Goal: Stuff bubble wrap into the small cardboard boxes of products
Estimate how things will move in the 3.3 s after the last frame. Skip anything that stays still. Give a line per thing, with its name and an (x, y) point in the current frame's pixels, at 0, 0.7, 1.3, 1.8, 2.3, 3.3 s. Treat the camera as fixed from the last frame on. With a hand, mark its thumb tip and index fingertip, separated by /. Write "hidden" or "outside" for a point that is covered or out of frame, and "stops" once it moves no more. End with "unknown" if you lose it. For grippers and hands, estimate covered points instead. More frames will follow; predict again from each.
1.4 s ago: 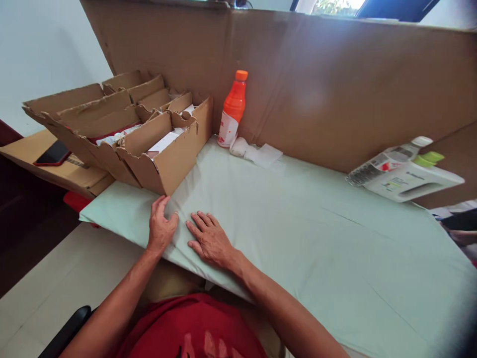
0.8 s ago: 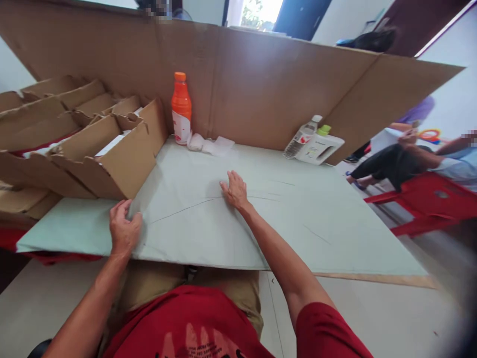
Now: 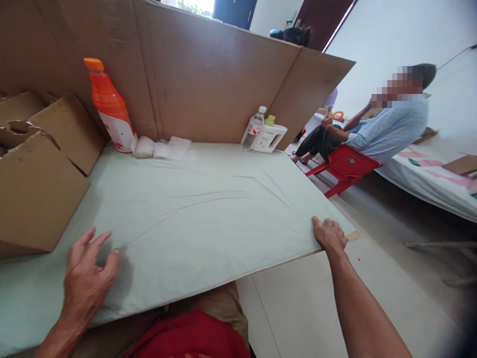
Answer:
left hand: (119, 248)/(116, 229) (238, 279)/(238, 245) (191, 233)/(191, 213) (163, 284)/(161, 249) (121, 238)/(132, 221) (143, 217)/(145, 202)
right hand: (315, 216)/(323, 221) (305, 206)/(312, 202) (215, 184)/(218, 177) unknown

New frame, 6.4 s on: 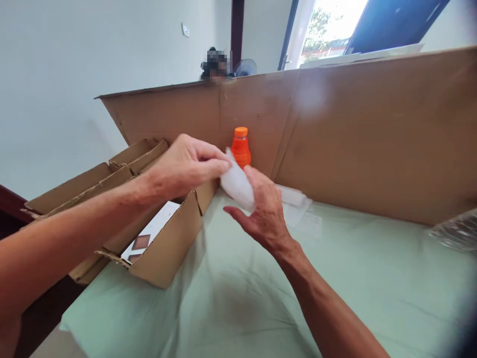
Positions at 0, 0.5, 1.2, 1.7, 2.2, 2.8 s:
long narrow bubble wrap strip: hidden hidden (168, 139) (246, 183) (261, 202) (236, 226)
small bubble wrap piece: (237, 184) (264, 192) (260, 188) hidden hidden hidden
left hand: (228, 166)/(230, 171) (164, 174)/(166, 173) (166, 126)/(168, 125) (171, 171)/(175, 168) (134, 214)/(133, 219) (192, 187)/(198, 181)
right hand: (234, 203)/(244, 174) (269, 203)/(271, 191) (248, 188)/(255, 165) (261, 171)/(259, 174) (272, 200)/(274, 192) (204, 205)/(208, 174)

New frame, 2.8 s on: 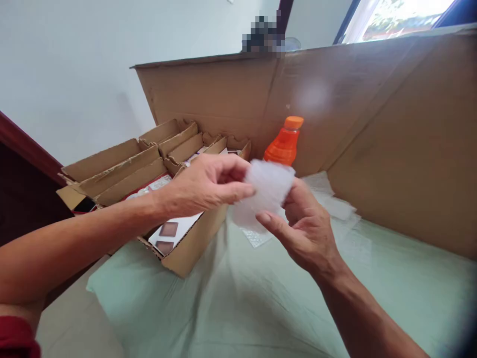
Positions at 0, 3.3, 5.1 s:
small bubble wrap piece: (262, 194) (303, 197) (301, 196)
right hand: (259, 210)/(266, 172) (304, 199)/(310, 189) (312, 204)/(315, 193)

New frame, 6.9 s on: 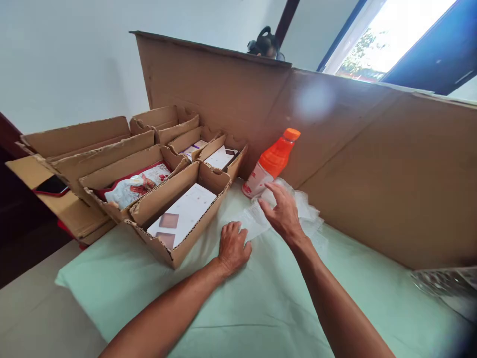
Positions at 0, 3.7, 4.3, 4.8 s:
open cardboard box with long white product: (181, 214) hidden hidden (256, 335)
long narrow bubble wrap strip: (252, 221) (284, 249) (316, 246) (318, 203)
right hand: (259, 199)/(261, 182) (301, 254)/(291, 250) (316, 253)/(321, 250) (313, 215)/(318, 208)

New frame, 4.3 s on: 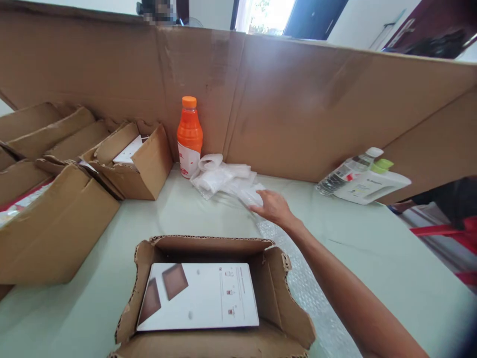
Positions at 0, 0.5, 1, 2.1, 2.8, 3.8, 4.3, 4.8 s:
open cardboard box with long white product: hidden (209, 294) (216, 279) (227, 204) stops
long wide bubble wrap strip: (309, 293) (309, 293) (309, 293) (325, 307) outside outside outside outside
long narrow bubble wrap strip: (247, 195) (235, 159) (240, 161) stops
right hand: (249, 201)/(253, 197) (234, 171)/(238, 163) (271, 281)/(253, 269) outside/(362, 353) outside outside outside outside

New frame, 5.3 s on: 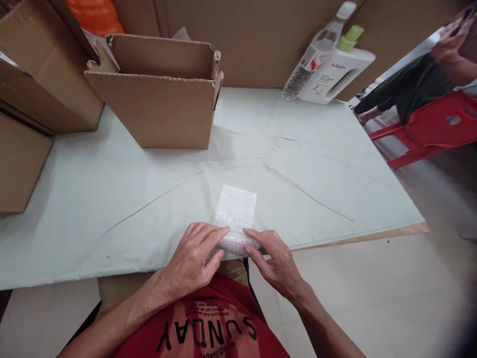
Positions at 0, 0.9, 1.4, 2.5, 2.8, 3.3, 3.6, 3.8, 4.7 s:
open cardboard box with long white product: (160, 95) (160, 95) (160, 95) (169, 160) (168, 162) (163, 159) (160, 163) (175, 165) (257, 167)
long wide bubble wrap strip: (237, 224) (218, 237) (233, 213) (234, 156) (229, 160) (224, 162) (222, 155) (225, 154) (299, 183)
left hand: (220, 245)/(230, 227) (217, 238)/(204, 207) (158, 135)/(158, 99) (146, 181)/(164, 194) (145, 184)/(163, 195) (145, 190)/(159, 189) (98, 215)/(69, 191) (134, 207)/(124, 184) (207, 175)/(195, 180)
right hand: (249, 243)/(244, 230) (236, 243)/(241, 217) (245, 212)/(242, 209) (245, 129)/(245, 135) (227, 138)/(227, 145) (225, 147)/(225, 157) (282, 159)/(274, 153) (225, 185)/(227, 174) (288, 218)/(319, 167)

